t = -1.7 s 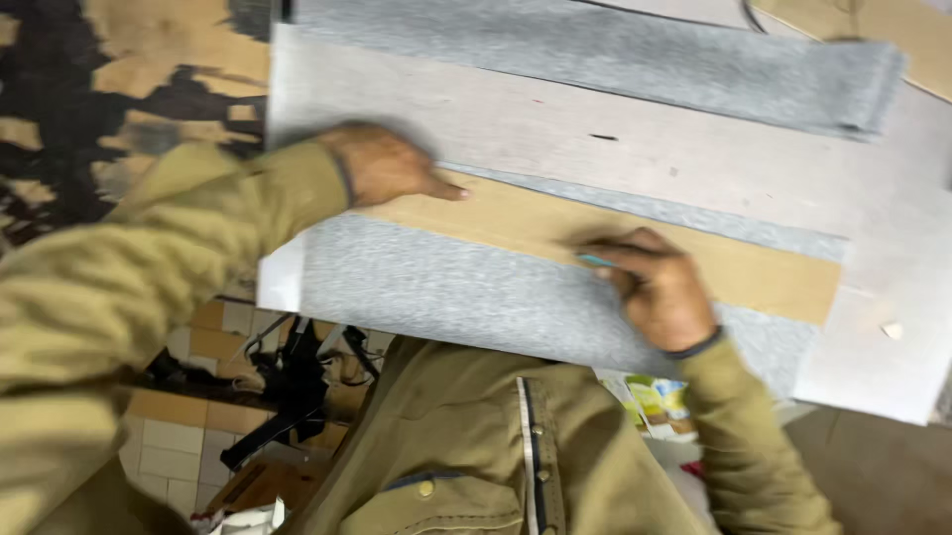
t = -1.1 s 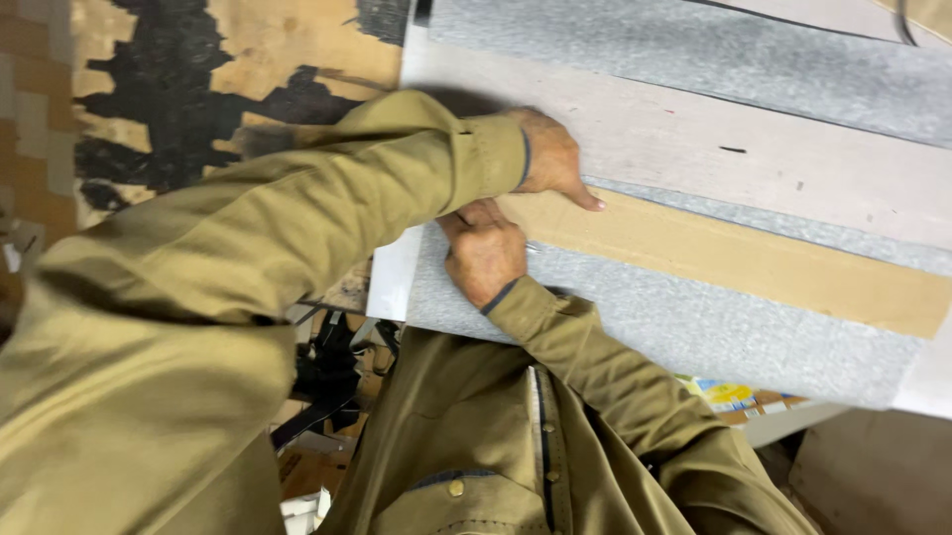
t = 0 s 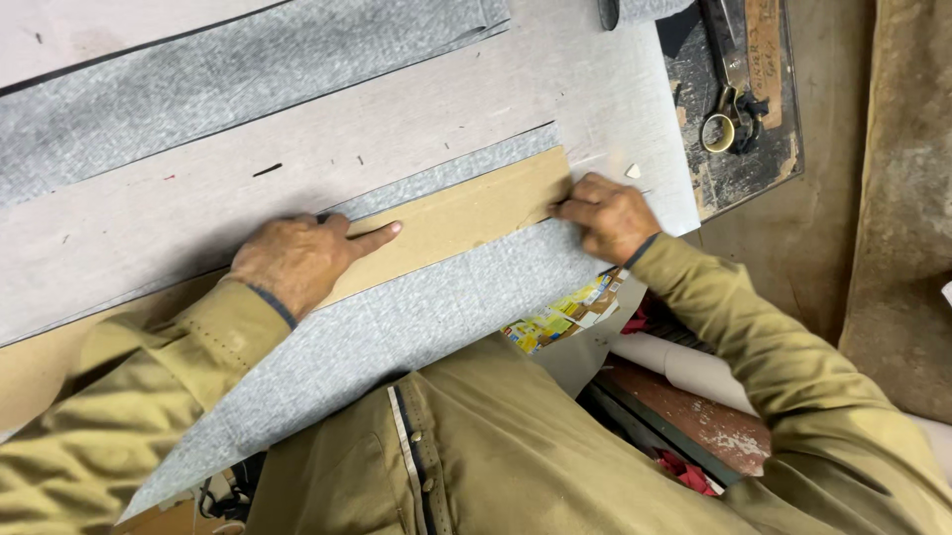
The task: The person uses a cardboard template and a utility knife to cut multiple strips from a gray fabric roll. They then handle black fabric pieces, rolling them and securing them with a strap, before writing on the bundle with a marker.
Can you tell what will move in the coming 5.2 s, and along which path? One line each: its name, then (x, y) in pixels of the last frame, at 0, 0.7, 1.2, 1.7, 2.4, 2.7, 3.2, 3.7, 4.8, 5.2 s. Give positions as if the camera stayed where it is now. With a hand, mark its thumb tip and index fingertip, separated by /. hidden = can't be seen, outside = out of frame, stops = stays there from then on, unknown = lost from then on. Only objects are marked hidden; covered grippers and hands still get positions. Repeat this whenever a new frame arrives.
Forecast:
long cardboard template: (357, 265) (342, 355) (315, 337) (315, 337) (315, 337) (315, 337) (294, 347) (210, 204) stops
teal utility knife: (556, 213) (547, 190) (648, 22) (510, 135) outside outside (508, 286) (545, 188) (638, 183) (587, 97)
large gray fabric sheet: (379, 334) (379, 334) (379, 334) (379, 334) (379, 334) (379, 334) (379, 334) (323, 334) (310, 338) (303, 307)
wide gray fabric strip: hidden (264, 300) (270, 176) (104, 72) stops
thin gray fabric offcut: hidden (248, 217) (248, 217) (278, 198) (239, 48) outside outside outside outside hidden
left hand: (325, 253)/(392, 234) (378, 359)/(359, 245) (13, 329)/(30, 310) (170, 296)/(143, 242) (67, 236)/(54, 220) outside (200, 435)/(162, 370) (131, 395)/(77, 354) outside outside
right hand: (586, 221)/(557, 211) (537, 228)/(525, 203) (587, 36)/(604, 17) (498, 159)/(495, 118) outside outside (481, 309)/(458, 240) (518, 213)/(536, 168) (586, 190)/(590, 182) (538, 123)/(543, 109)

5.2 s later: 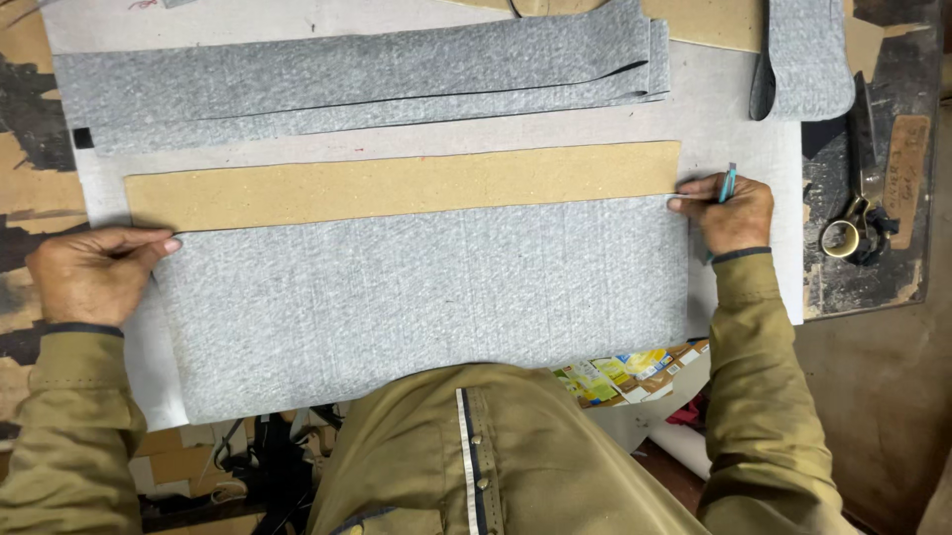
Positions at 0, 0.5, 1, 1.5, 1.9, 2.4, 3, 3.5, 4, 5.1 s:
long cardboard template: (409, 186) (415, 181) (397, 136) (409, 252) (400, 258) (420, 252) (420, 251) (425, 252) (427, 258) (426, 261)
teal utility knife: (726, 184) (727, 145) (818, 147) (682, 232) (664, 270) (667, 260) stops
large gray fabric sheet: (431, 294) (430, 324) stops
left hand: (167, 246)/(158, 240) (184, 244)/(148, 171) (13, 213)/(16, 200) (179, 283)/(139, 254) (211, 318)/(188, 269) (220, 311)/(198, 263) (222, 314)/(208, 262) (216, 311)/(198, 267) (217, 335)/(200, 284) (194, 353)/(228, 329)
right hand: (670, 197)/(679, 185) (678, 157)/(692, 149) (765, 129)/(783, 101) (661, 237)/(669, 225) (633, 264)/(664, 222) (647, 247)/(678, 212) (661, 241)/(679, 211) (658, 244)/(719, 205) (663, 239)/(676, 212) (662, 241)/(679, 216)

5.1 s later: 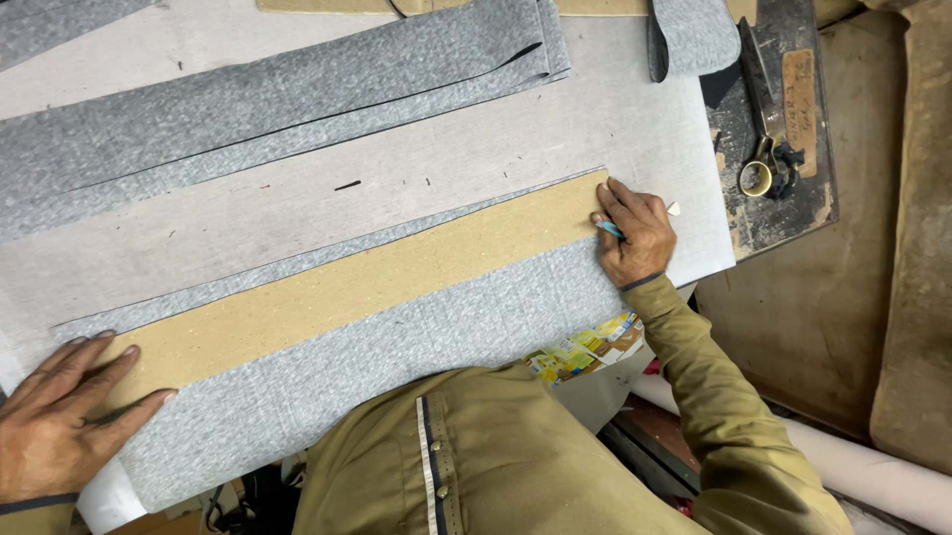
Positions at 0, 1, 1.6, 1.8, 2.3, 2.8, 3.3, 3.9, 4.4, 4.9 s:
long cardboard template: (361, 282) (357, 281) (378, 271) (370, 276) (354, 284) (344, 285) (368, 276) (387, 265) (364, 277) (362, 275)
teal utility knife: (608, 227) (603, 230) (603, 226) (606, 228) (604, 229) (603, 231) (605, 231) hidden hidden (258, 284)
left hand: (137, 430)/(170, 396) (142, 428)/(154, 392) (171, 395)/(128, 356) (154, 399)/(129, 360) (151, 403)/(117, 360) (150, 403)/(112, 361) (149, 393)/(131, 352) (229, 348)/(128, 345) (225, 357)/(133, 340) (236, 356)/(149, 339)
right hand: (594, 212)/(604, 185) (569, 247)/(599, 188) (566, 236)/(596, 187) (572, 238)/(600, 184) (569, 242)/(603, 187) (568, 244)/(605, 184) (575, 240)/(615, 181) (610, 200)/(615, 182) (144, 333)/(103, 323) (197, 317)/(160, 308)

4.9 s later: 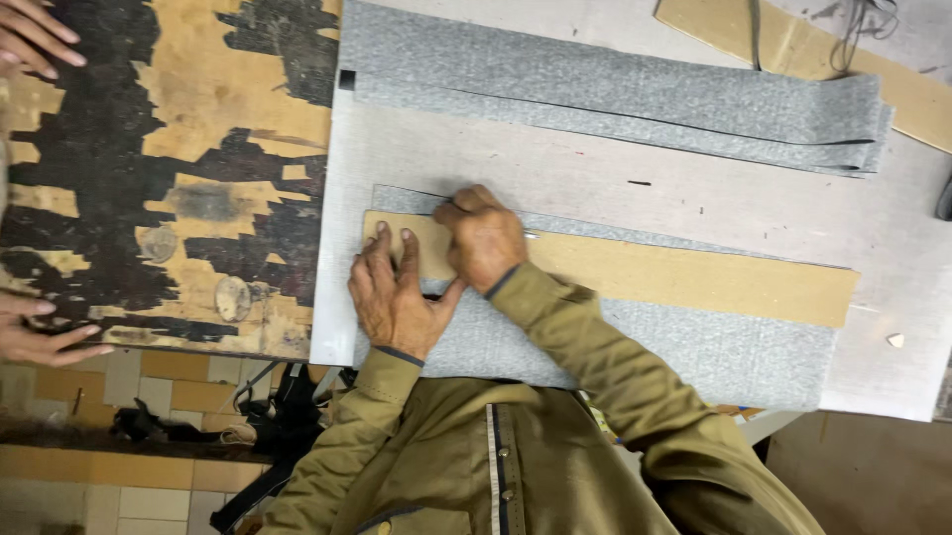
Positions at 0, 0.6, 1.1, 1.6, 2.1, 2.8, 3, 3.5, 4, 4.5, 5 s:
long cardboard template: (610, 269) (590, 271) (613, 272) (611, 269) (620, 278) (596, 270) (607, 272) (629, 281) (615, 299) (611, 341) (611, 341)
teal utility knife: (527, 235) (770, 284) (881, 279) (679, 333) (476, 296) (597, 299) (618, 302) (748, 320) (904, 289) outside (869, 130)
wide gray fabric strip: hidden hidden hidden hidden hidden hidden hidden hidden (582, 254) (777, 408) (543, 99)
left hand: (461, 284)/(412, 237) (594, 307)/(606, 265) (597, 305)/(610, 263) (491, 258)/(541, 250) (495, 238)/(448, 232) (480, 244)/(462, 239) (500, 246)/(478, 240) (626, 262)/(662, 270) (612, 292)/(663, 274) (540, 313)/(548, 287) (369, 95)/(354, 55)
right hand: (463, 238)/(445, 217) (698, 273)/(686, 256) (903, 291)/(891, 284) (688, 347)/(672, 327) (412, 286)/(383, 270) (619, 320)/(595, 293) (645, 323)/(623, 299) (773, 347)/(756, 318) (879, 303)/(880, 289) outside (821, 129)/(842, 136)

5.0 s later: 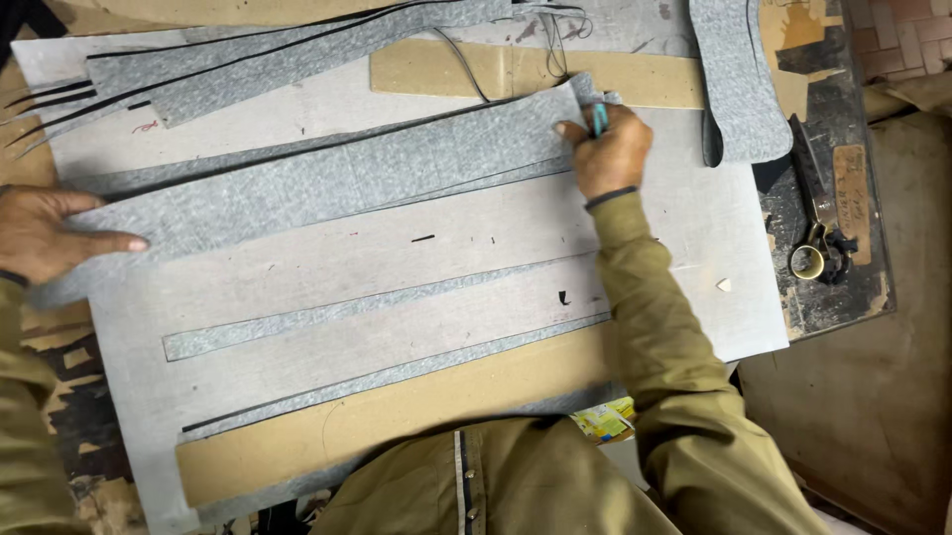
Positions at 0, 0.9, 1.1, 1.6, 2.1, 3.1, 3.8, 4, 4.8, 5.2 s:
long cardboard template: (416, 407) (416, 407) (416, 407) (416, 407) (416, 407) (416, 407) (437, 385) (405, 280) (387, 243) (387, 243)
teal utility knife: (599, 119) (552, 192) (606, 145) (572, 188) (688, 160) (610, 131) (553, 380) (547, 293) (702, 307) (716, 302)
large gray fabric sheet: (416, 372) (416, 372) (416, 372) (416, 372) (416, 372) (416, 372) (416, 372) (416, 372) (437, 388) (448, 388)
thin gray fabric offcut: (394, 299) (394, 299) (394, 299) (394, 299) (394, 299) (383, 202) (558, 152) stops
wide gray fabric strip: hidden hidden hidden (545, 141) (574, 164) hidden hidden hidden hidden hidden
left hand: (142, 247)/(116, 216) (485, 151)/(459, 167) (485, 160)/(459, 157) (483, 165)/(461, 158) (520, 149)/(502, 134) (233, 257)/(231, 253) (264, 465)/(270, 382) (222, 376)/(195, 306) (195, 432)/(176, 424) (189, 431)/(182, 413)
right hand: (563, 130)/(583, 130) (521, 162)/(534, 155) (580, 136)/(594, 136) (564, 160)/(569, 152) (644, 142)/(668, 136) (581, 151)/(573, 151) (540, 389)/(518, 328) (536, 313)/(532, 269) (658, 313)/(673, 310) (667, 311)/(679, 301)

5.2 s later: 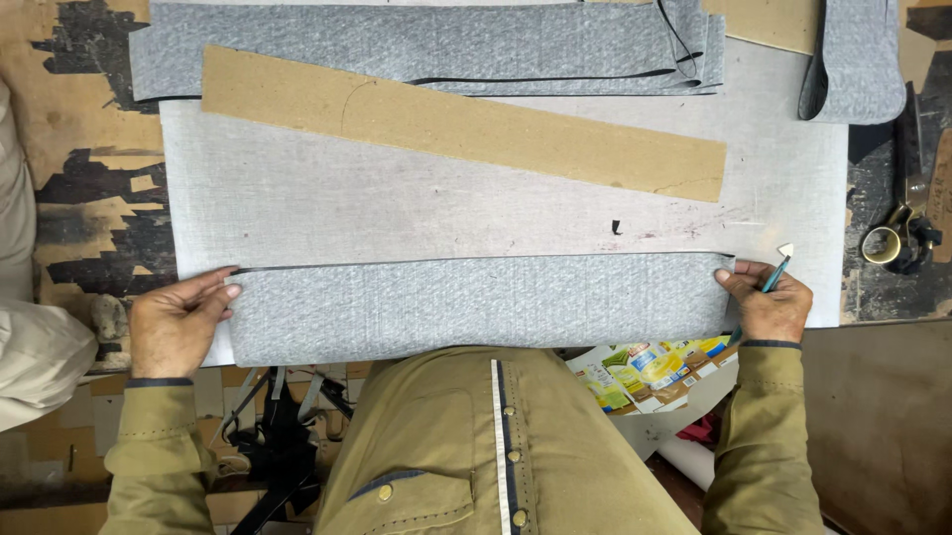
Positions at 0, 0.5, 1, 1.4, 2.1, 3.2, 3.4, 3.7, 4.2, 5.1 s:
long cardboard template: (464, 128) (464, 128) (464, 128) (471, 121) (460, 124) (449, 214) (445, 202) (447, 198) (450, 201) (455, 207)
teal utility knife: (775, 275) (793, 278) (762, 172) (600, 186) (700, 113) (716, 261) (695, 246) (695, 245) (690, 254) (689, 256)
large gray fabric sheet: (483, 303) (486, 301) (475, 260) (461, 262) stops
left hand: (233, 288)/(229, 271) (219, 267)/(212, 260) (223, 160)/(206, 131) (356, 143)/(357, 79) (246, 124)/(250, 107) (251, 260)/(238, 204) (252, 242)/(236, 195) (243, 240)/(237, 190) (248, 240)/(241, 188) (252, 240)/(248, 188)
right hand: (719, 276)/(734, 269) (741, 264)/(757, 258) (715, 177)/(753, 162) (584, 176)/(585, 141) (672, 135)/(681, 126) (686, 246)/(718, 218) (679, 235)/(702, 208) (694, 233)/(703, 208) (688, 235)/(709, 218) (694, 239)/(711, 227)

